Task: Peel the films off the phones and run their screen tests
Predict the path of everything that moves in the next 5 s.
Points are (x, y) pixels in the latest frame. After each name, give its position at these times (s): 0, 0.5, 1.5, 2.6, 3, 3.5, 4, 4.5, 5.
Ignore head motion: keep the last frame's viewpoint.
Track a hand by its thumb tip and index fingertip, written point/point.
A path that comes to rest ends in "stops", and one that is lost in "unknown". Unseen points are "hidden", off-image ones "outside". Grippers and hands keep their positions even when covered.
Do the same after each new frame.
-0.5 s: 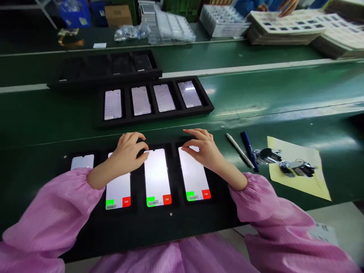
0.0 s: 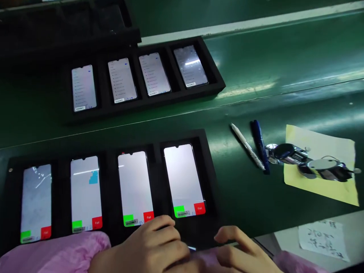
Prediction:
clear phone screen film: (184, 180) (167, 221) (172, 130) (171, 122) (179, 181) (183, 176) stops
clear phone screen film: (136, 188) (136, 188) (136, 188) (136, 188) (136, 188) (136, 188) (111, 222) (106, 224) (132, 206)
left hand: (188, 257)/(185, 272) (124, 214)/(144, 214) (114, 157)/(115, 152) (116, 155)/(112, 152) outside outside (60, 214)/(78, 216) (60, 215)/(79, 217) (60, 172)/(68, 164)

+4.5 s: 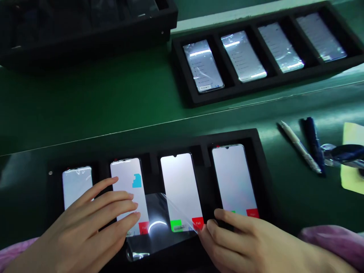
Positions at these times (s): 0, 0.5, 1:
clear phone screen film: (161, 225) (185, 208) (166, 183)
left hand: (120, 217)/(139, 219) (106, 171)/(110, 163) (115, 167)/(120, 160)
right hand: (216, 251)/(199, 241) (200, 211)/(191, 212) (168, 235)/(169, 234)

